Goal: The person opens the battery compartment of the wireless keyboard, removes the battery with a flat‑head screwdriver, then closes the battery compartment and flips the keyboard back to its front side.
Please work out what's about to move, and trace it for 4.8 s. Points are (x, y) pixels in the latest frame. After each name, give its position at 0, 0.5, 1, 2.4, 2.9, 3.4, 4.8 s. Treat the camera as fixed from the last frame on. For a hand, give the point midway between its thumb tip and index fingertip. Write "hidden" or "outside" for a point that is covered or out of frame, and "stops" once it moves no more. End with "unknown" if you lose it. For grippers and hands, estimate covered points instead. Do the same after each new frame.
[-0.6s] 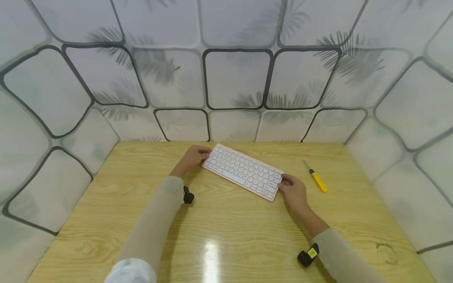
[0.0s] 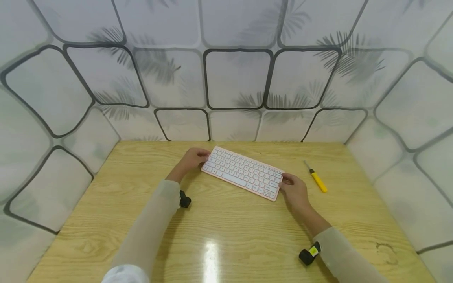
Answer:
pink wireless keyboard with white keys: (242, 173) (242, 175) (243, 180) (244, 195) (244, 195) (246, 193) (243, 182)
left hand: (209, 155) (206, 163) (204, 171) (201, 191) (202, 191) (202, 192) (272, 169)
right hand: (281, 178) (282, 176) (282, 175) (284, 185) (284, 186) (286, 181) (281, 166)

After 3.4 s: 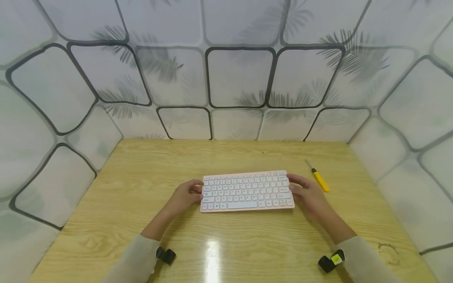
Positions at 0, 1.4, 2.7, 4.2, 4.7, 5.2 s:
pink wireless keyboard with white keys: (247, 192) (245, 181) (253, 167) (222, 166) (208, 168) (204, 173)
left hand: (204, 190) (273, 168) (260, 134) (209, 133) (187, 137) (176, 143)
right hand: (288, 180) (283, 165) (263, 136) (224, 162) (225, 179) (233, 188)

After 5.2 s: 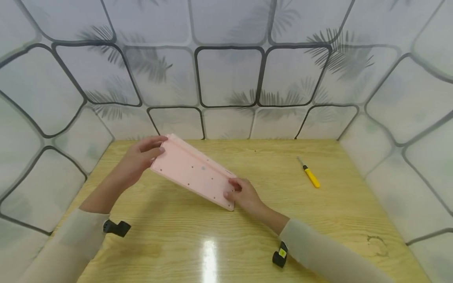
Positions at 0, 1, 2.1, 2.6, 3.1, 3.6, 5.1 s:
pink wireless keyboard with white keys: (196, 172) (192, 179) (205, 179) (219, 184) (230, 185) (233, 186) (235, 189)
small pink battery cover: hidden hidden (238, 170) (249, 170) (257, 170) (261, 170) (263, 173)
left hand: (167, 143) (158, 156) (167, 166) (180, 175) (191, 179) (196, 182) (197, 184)
right hand: (226, 187) (228, 188) (247, 183) (259, 182) (268, 181) (271, 181) (274, 185)

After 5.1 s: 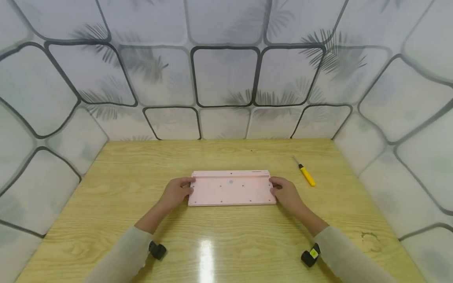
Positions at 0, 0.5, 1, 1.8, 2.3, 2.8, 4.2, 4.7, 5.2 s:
left hand: (194, 184) (194, 185) (195, 183) (211, 177) (232, 171) (248, 171) (258, 172) stops
right hand: (270, 184) (270, 182) (270, 180) (267, 172) stops

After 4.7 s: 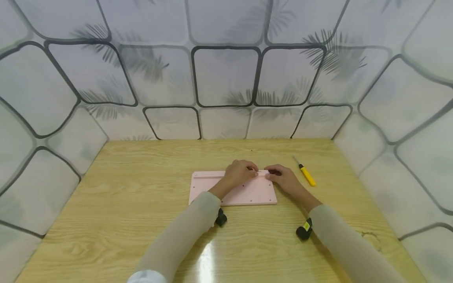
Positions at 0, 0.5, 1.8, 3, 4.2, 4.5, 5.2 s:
small pink battery cover: (260, 172) (260, 172) (259, 170) (231, 158) (219, 155) stops
left hand: (258, 172) (258, 171) (261, 171) (232, 157) (219, 155) stops

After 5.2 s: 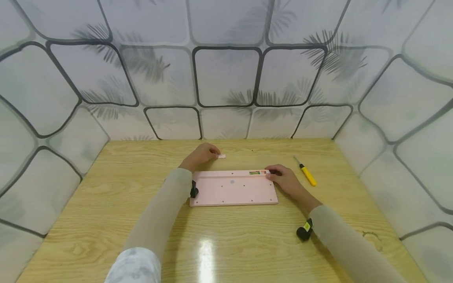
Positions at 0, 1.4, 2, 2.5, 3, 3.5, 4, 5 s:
left hand: (219, 155) (247, 169) stops
right hand: (265, 171) (265, 171) (265, 171) (276, 167) (305, 163) (307, 170) (305, 171) (303, 172)

